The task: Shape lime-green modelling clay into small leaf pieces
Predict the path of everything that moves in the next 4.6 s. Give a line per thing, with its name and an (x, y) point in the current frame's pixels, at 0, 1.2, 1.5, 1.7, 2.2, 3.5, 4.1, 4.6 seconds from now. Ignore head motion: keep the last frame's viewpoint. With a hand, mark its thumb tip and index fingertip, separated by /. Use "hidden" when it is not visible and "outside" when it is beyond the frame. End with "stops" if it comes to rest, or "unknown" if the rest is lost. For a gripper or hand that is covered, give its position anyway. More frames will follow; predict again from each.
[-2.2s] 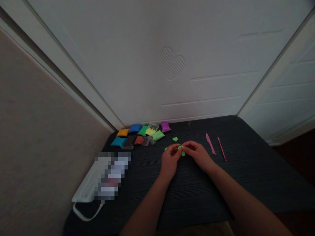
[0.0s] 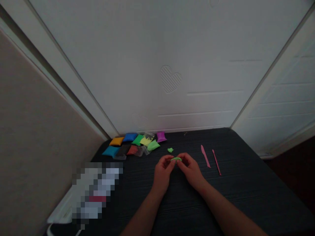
flat lime-green clay leaf: hidden hidden hidden hidden hidden (162, 163) (171, 171) (170, 171)
small rounded lime-green clay lump: (177, 159) (174, 159) (174, 160) (174, 160) (173, 160) (182, 159) (183, 155) (187, 153)
left hand: (174, 161)/(173, 158) (172, 162)/(173, 161) (173, 163)/(174, 161) (173, 163)/(173, 161) (172, 161)/(174, 160) (163, 160)/(163, 156) (172, 166)/(172, 166) (173, 153)/(174, 150)
right hand: (177, 161)/(176, 160) (177, 162)/(173, 159) (177, 162)/(174, 160) (177, 162)/(174, 160) (176, 164)/(173, 161) (182, 153)/(183, 154) (184, 150)/(184, 148) (184, 150)/(181, 148)

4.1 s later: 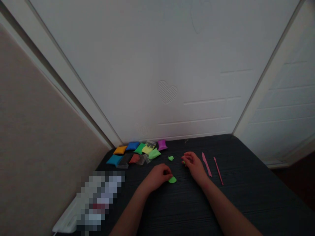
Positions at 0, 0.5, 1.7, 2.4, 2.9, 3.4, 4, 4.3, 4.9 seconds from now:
ragged lime-green clay scrap: (171, 158) (172, 159) (171, 158) (171, 159) (171, 159) (175, 161) (175, 164) (170, 159) (171, 160)
small rounded lime-green clay lump: (184, 163) (187, 160) (179, 160) (187, 161) (187, 162) (177, 161) (183, 166) (191, 162) (185, 164)
left hand: (172, 174)/(172, 174) (174, 161)/(175, 158) (172, 159)/(173, 160) (171, 161)/(173, 157) (171, 162)/(173, 157) (174, 165)/(176, 157) (175, 167)/(177, 164) (169, 159)/(170, 157) (171, 161)/(172, 159)
right hand: (184, 157)/(184, 155) (184, 158)/(181, 156) (180, 160)/(179, 161) (187, 156)/(186, 159) (187, 157)/(187, 160) (179, 161)/(177, 164) (178, 164)/(178, 166) (190, 156)/(190, 161) (185, 158)/(184, 157)

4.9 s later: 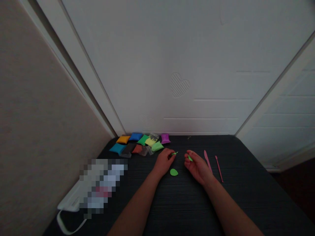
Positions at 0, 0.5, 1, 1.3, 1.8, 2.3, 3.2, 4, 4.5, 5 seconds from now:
left hand: (175, 155)/(176, 154) (174, 153)/(176, 148) (171, 158)/(173, 159) (170, 156)/(172, 157) (177, 174)/(175, 170) (173, 168)/(174, 167) (172, 163)/(173, 165) stops
right hand: (190, 153)/(189, 152) (193, 153)/(191, 153) (185, 157)/(187, 152) (186, 160)/(190, 156) (189, 153)/(187, 153) (188, 155)/(186, 151) (187, 158)/(184, 150) (184, 163)/(186, 152) (184, 159)/(187, 148) (181, 165)/(181, 153)

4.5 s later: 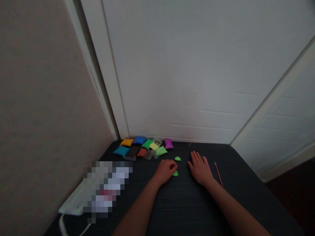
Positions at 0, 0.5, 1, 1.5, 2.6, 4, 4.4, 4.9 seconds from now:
right hand: (189, 163)/(192, 153) (187, 168)/(187, 157) (185, 180)/(182, 166) (188, 184)/(184, 169) (191, 181)/(190, 167) (187, 170)/(188, 159) (184, 176)/(186, 163) (187, 174)/(186, 165)

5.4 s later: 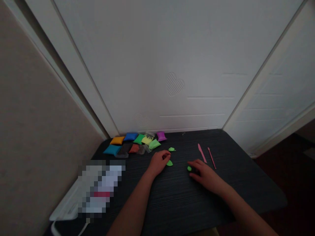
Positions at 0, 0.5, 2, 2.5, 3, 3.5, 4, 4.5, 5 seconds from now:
small rounded lime-green clay lump: (190, 168) (174, 153) (185, 148) (184, 148) (183, 150) (183, 151) (181, 152) (179, 153) (178, 156)
right hand: (192, 171)/(188, 162) (175, 158)/(173, 152) (183, 150)/(182, 151) (183, 150)/(182, 151) (184, 150)/(182, 146) (181, 151)/(182, 150) (184, 150)/(181, 151) (181, 157)/(178, 149) (180, 159)/(175, 152)

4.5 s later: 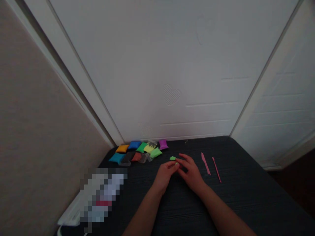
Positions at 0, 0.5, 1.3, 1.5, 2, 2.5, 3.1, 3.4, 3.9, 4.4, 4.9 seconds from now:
small rounded lime-green clay lump: (177, 164) (176, 167) (176, 169) (176, 169) (175, 165) (177, 166) (175, 168) (174, 168) (174, 169) stops
left hand: (180, 164)/(183, 163) (179, 168)/(181, 165) (179, 172)/(182, 168) (179, 171)/(181, 168) (176, 167)/(178, 166) (178, 167)/(180, 165) (176, 168)/(178, 168) (176, 170)/(178, 169) (176, 171)/(178, 169) stops
right hand: (179, 168)/(176, 159) (178, 170)/(173, 163) (178, 172)/(172, 165) (178, 172)/(172, 164) (179, 170)/(176, 162) (179, 169)/(176, 163) (177, 172)/(174, 165) (177, 173)/(173, 166) (177, 173)/(172, 167) stops

